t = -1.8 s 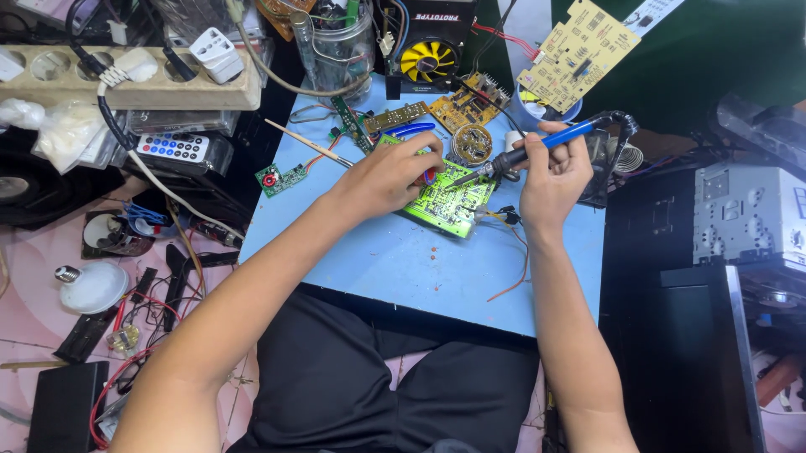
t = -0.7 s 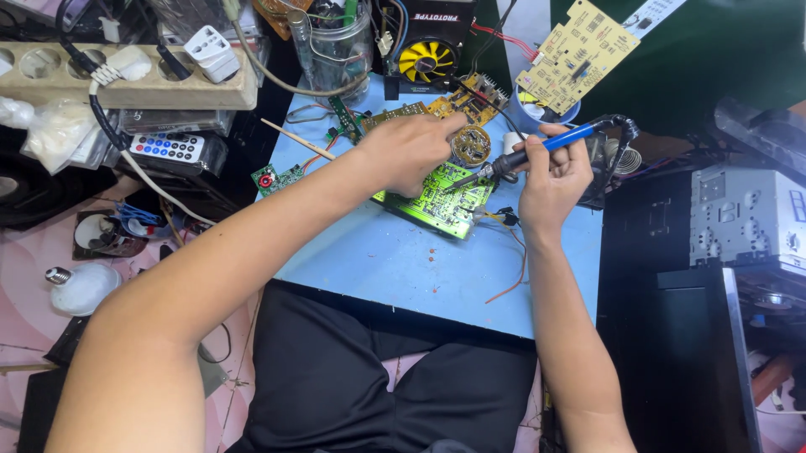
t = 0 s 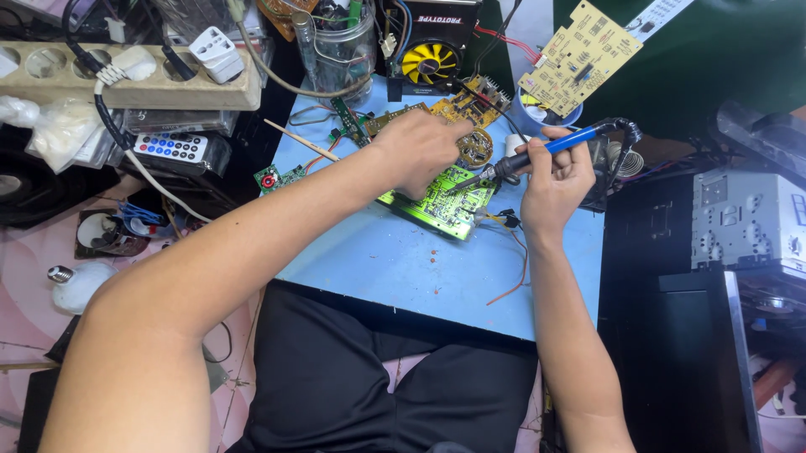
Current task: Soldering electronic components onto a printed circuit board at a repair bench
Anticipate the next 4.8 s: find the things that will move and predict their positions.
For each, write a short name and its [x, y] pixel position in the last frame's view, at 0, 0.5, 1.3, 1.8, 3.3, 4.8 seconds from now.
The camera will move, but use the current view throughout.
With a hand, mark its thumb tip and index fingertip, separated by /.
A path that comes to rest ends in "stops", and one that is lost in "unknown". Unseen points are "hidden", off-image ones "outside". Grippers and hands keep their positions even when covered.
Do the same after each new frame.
blue-handled soldering iron: [534, 155] [533, 155] [535, 154] [535, 156] [547, 142] [551, 142]
left hand: [419, 172]/[429, 162] [419, 177]/[432, 158] [416, 157]/[438, 159] [415, 168]/[438, 160] [430, 175]/[436, 159] [417, 226]/[436, 170]
right hand: [534, 139]/[541, 129] [534, 138]/[541, 129] [535, 138]/[541, 129] [537, 138]/[546, 128] [564, 130]/[578, 123] [564, 131]/[579, 123]

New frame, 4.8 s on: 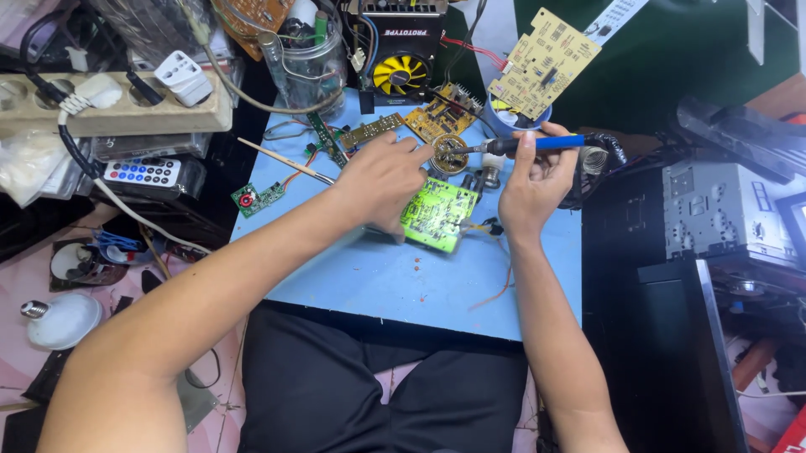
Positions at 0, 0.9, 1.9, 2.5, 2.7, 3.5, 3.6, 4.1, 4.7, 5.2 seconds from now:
blue-handled soldering iron: [520, 146] [509, 136] [507, 136] [514, 133] [514, 132] [508, 133] [505, 134] [495, 137] stops
red and blue solder spool: hidden [349, 125] [341, 168] [338, 168] [339, 167] [317, 143] [316, 142] [328, 143] [325, 143] [326, 137]
left hand: [397, 235]/[411, 179] [369, 159]/[382, 106] [355, 178]/[358, 141] [356, 171]/[356, 148] [355, 168]/[355, 149] [331, 138]/[328, 122] [331, 137]/[323, 123] [348, 144]/[336, 127] [330, 136]/[341, 134] [338, 143]/[334, 119]
right hand: [532, 134]/[546, 126] [517, 127]/[530, 126] [518, 126]/[532, 125] [522, 123]/[522, 121] [517, 125]/[521, 121] [503, 128]/[513, 121] [500, 130]/[511, 123] [489, 134]/[498, 127] stops

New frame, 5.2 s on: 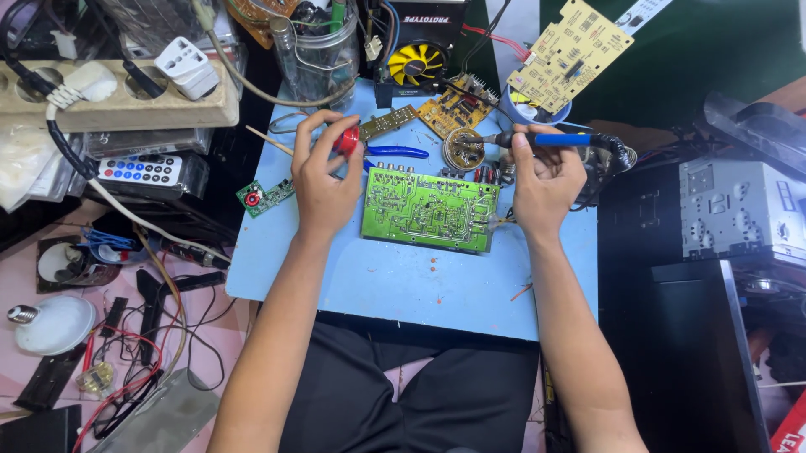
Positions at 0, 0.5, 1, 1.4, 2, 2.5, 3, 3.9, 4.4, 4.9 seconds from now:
blue-handled soldering iron: [524, 140] [526, 140] [523, 141] [521, 141] [522, 143] [518, 144] [517, 143] [534, 139] [550, 139] [546, 145]
red and blue solder spool: [348, 140] [340, 138] [330, 138] [333, 140] [341, 145] [336, 138] [336, 135] [344, 134] [341, 136] [352, 144]
left hand: [360, 146]/[357, 121] [341, 146]/[326, 116] [332, 144]/[321, 124] [332, 147]/[323, 125] [334, 150]/[329, 128] [331, 141]/[336, 129] [341, 141]/[337, 124] [331, 139]/[346, 125] [327, 138]/[342, 126] [367, 153]/[359, 137]
right hand: [517, 137]/[527, 128] [519, 136]/[528, 129] [516, 137]/[526, 130] [513, 138]/[524, 129] [511, 139]/[521, 130] [508, 140]/[519, 131] [509, 139]/[519, 132] [532, 133]/[540, 127] [556, 132]/[572, 127] [554, 138]/[569, 133]

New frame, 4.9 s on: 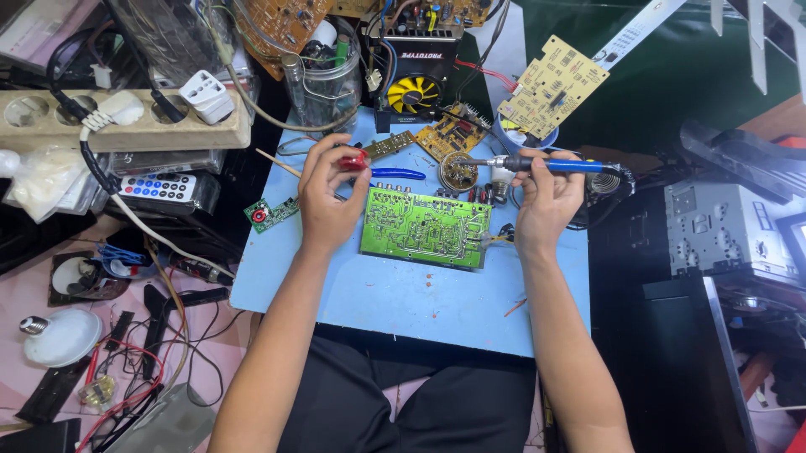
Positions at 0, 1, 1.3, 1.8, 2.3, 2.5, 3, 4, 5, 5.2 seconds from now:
blue-handled soldering iron: [533, 165] [527, 165] [525, 166] [517, 171] stops
left hand: [367, 169]/[360, 155] [363, 178]/[348, 171] [352, 173]/[340, 163] [351, 171]/[344, 162] [344, 166]/[349, 157] [337, 160]/[347, 153] [339, 158]/[343, 156] [355, 170]/[357, 161] [340, 155]/[350, 156] [344, 158]/[353, 159]
right hand: [539, 158]/[554, 154] [533, 160]/[547, 154] [530, 158]/[541, 153] [528, 157]/[530, 155] stops

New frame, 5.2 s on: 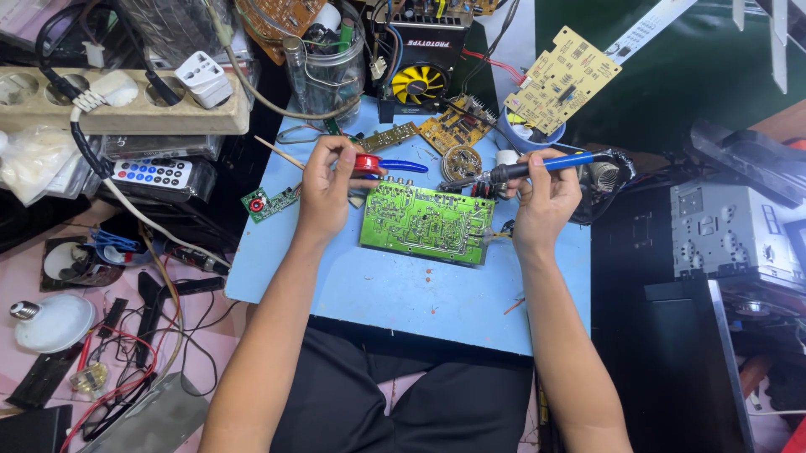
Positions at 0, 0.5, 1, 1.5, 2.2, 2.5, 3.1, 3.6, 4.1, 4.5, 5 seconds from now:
red and blue solder spool: [365, 165] [365, 169] [366, 165] [373, 150] [365, 153] [362, 152] [352, 157] [346, 154] [345, 150] [346, 153] [324, 124]
left hand: [345, 149]/[354, 150] [359, 158]/[360, 151] [346, 147]/[357, 149] [360, 154]/[357, 138] [350, 150]/[362, 133] [367, 161]/[359, 126] [350, 153]/[357, 130] [342, 166]/[348, 128] [353, 158]/[350, 125] [364, 162]/[351, 134] [289, 117]/[333, 109]

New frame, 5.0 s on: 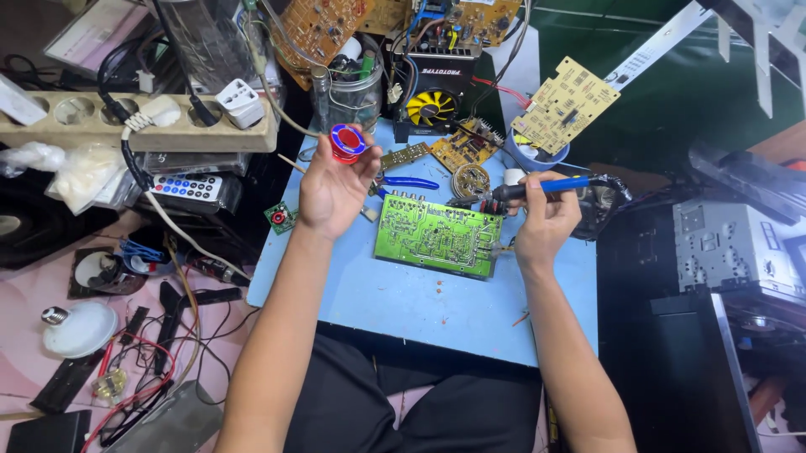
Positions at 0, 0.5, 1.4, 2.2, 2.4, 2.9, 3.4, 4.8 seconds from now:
blue-handled soldering iron: [524, 190] [528, 189] [527, 188] [528, 186] [528, 188] [526, 188] [526, 189] [538, 174]
red and blue solder spool: [348, 142] [378, 158] [389, 166] [382, 167] [382, 174] [378, 168] [382, 170] [395, 178]
left hand: [318, 136]/[356, 129] [395, 174]/[381, 141] [402, 177]/[407, 167] [396, 179]/[387, 149] [399, 175]/[392, 158] [396, 179]/[384, 151] [386, 169]/[388, 159] [414, 192]/[401, 160]
right hand: [534, 176]/[531, 178] [536, 177]/[535, 178] [544, 174]/[536, 174] [543, 174]/[537, 174] [542, 174]/[537, 174] [541, 176]/[535, 175] [539, 176]/[536, 175] [539, 170]/[548, 165]

